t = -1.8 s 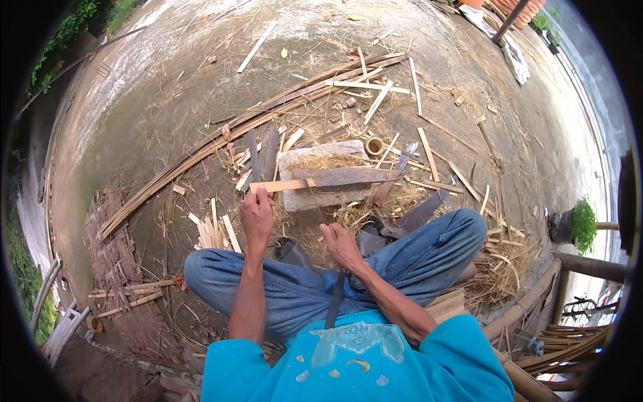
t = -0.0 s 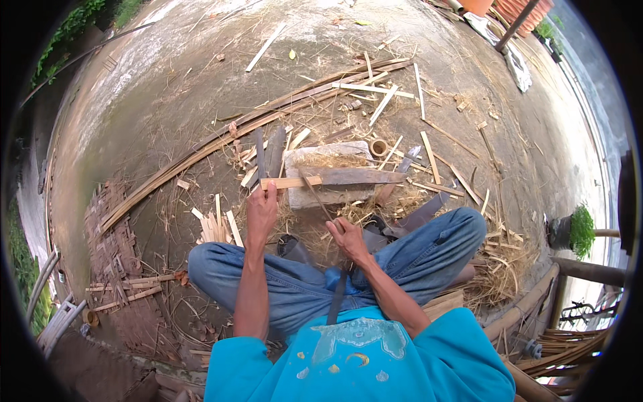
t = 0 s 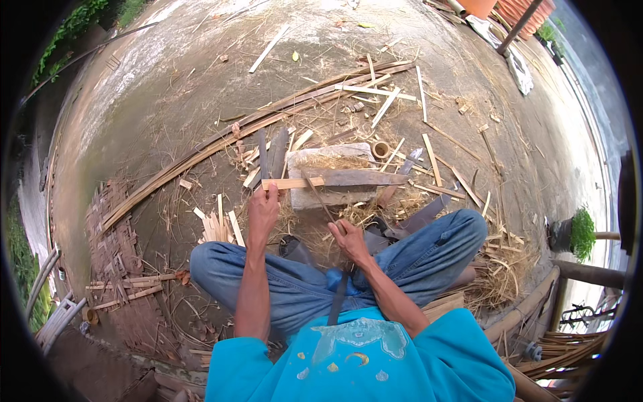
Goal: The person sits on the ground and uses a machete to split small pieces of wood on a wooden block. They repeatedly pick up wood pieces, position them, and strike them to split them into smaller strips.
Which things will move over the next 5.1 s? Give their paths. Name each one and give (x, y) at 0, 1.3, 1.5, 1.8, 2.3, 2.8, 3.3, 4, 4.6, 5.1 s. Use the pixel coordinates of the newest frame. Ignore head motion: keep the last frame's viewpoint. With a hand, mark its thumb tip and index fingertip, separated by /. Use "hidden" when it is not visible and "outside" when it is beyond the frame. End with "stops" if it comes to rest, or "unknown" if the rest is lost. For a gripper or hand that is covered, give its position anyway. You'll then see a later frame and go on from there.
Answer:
machete with wooden handle: (325, 208) (340, 174) (334, 191) (370, 163) (387, 167) (375, 165) (400, 172) (347, 175) (326, 203) (312, 202)
flat bamboo strip: (292, 183) (312, 164) (323, 167) (326, 170) (342, 178) (328, 177) (324, 174) (292, 177) (287, 173) (289, 173)
left hand: (274, 182)/(279, 190) (312, 181)/(321, 189) (319, 187)/(327, 196) (321, 191)/(329, 202) (325, 201)/(331, 209) (319, 192)/(324, 198) (317, 193)/(322, 201) (262, 164)/(266, 158) (267, 171)/(266, 162) (271, 171)/(272, 162)
right hand: (331, 224)/(340, 232) (348, 198)/(357, 197) (351, 208)/(359, 204) (381, 179)/(387, 181) (387, 181)/(393, 184) (373, 191)/(379, 198) (391, 186)/(396, 189) (342, 204)/(345, 205) (323, 225)/(329, 228) (323, 219)/(328, 228)

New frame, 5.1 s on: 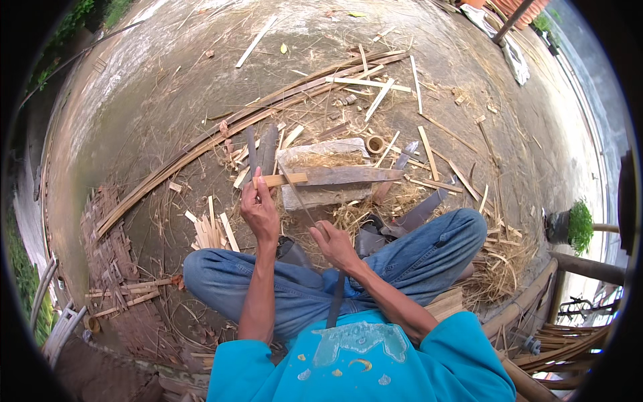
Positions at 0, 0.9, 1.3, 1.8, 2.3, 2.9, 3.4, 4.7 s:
machete with wooden handle: (304, 208) (310, 215) (324, 216) (342, 170) (346, 175) stops
flat bamboo strip: (278, 180) (275, 183) (277, 179) (286, 185) (288, 175) (296, 179) (329, 167) (306, 206)
left hand: (259, 179)/(260, 169) (258, 185)/(258, 175) (256, 178)/(261, 171) (244, 174)/(247, 168) (247, 176)/(256, 163) (302, 192)/(307, 204) (253, 177)/(267, 173) (280, 184)/(290, 181)
right hand: (316, 225)/(322, 233) (312, 237)/(319, 245) (324, 233)/(331, 239) (352, 180)/(360, 176) (329, 191)/(320, 198) (324, 203)/(324, 201) (346, 200)/(346, 202) (323, 233)/(319, 237)

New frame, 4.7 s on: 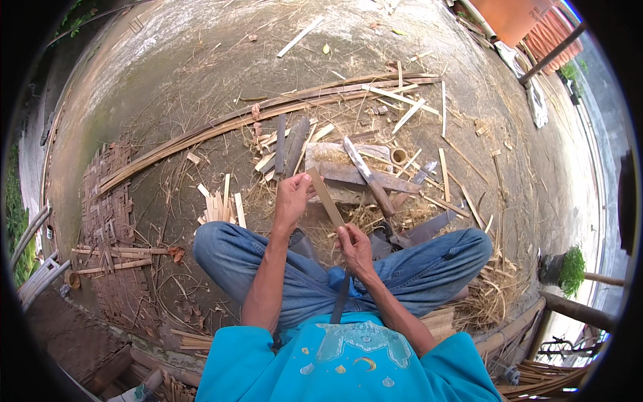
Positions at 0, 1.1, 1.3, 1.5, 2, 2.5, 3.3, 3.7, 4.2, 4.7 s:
flat bamboo strip: (327, 200) (350, 190) (325, 198) (299, 177) (205, 215) (233, 193) stops
flat bamboo strip: (444, 174) (444, 174) (444, 174) (444, 174) (444, 174) (441, 174) (448, 130) (320, 169) (306, 163) (321, 152)
left hand: (309, 173)/(318, 173) (306, 172)/(308, 185) (327, 185)/(329, 190) (291, 168)/(296, 166) (198, 209)/(198, 207) (163, 201)/(162, 198) (305, 182)/(305, 173) (309, 158)/(314, 157) (308, 153)/(305, 142) (319, 149)/(318, 142)
right hand: (340, 229)/(335, 232) (354, 221)/(344, 225) (339, 225)/(327, 232) (341, 224)/(338, 220) (437, 191)/(435, 193) (438, 195)/(445, 194) (441, 156)/(440, 153) (337, 204)/(335, 197) (367, 201)/(376, 180) (365, 195)/(375, 186)

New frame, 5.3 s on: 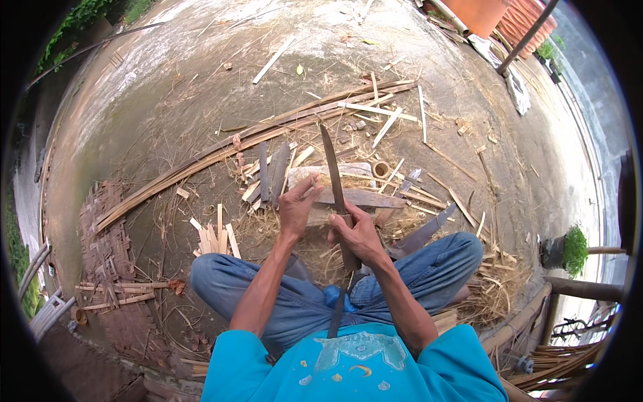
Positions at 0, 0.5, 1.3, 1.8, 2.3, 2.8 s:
flat bamboo strip: (315, 185) (319, 192) (321, 194) stops
left hand: (319, 189)/(315, 174) (328, 195)/(325, 181) (329, 196)/(327, 179) stops
right hand: (334, 211)/(330, 210) (341, 196)/(330, 223) (339, 199)/(327, 210) (340, 200)/(328, 209) (341, 201)/(334, 223) (337, 206)/(331, 208)

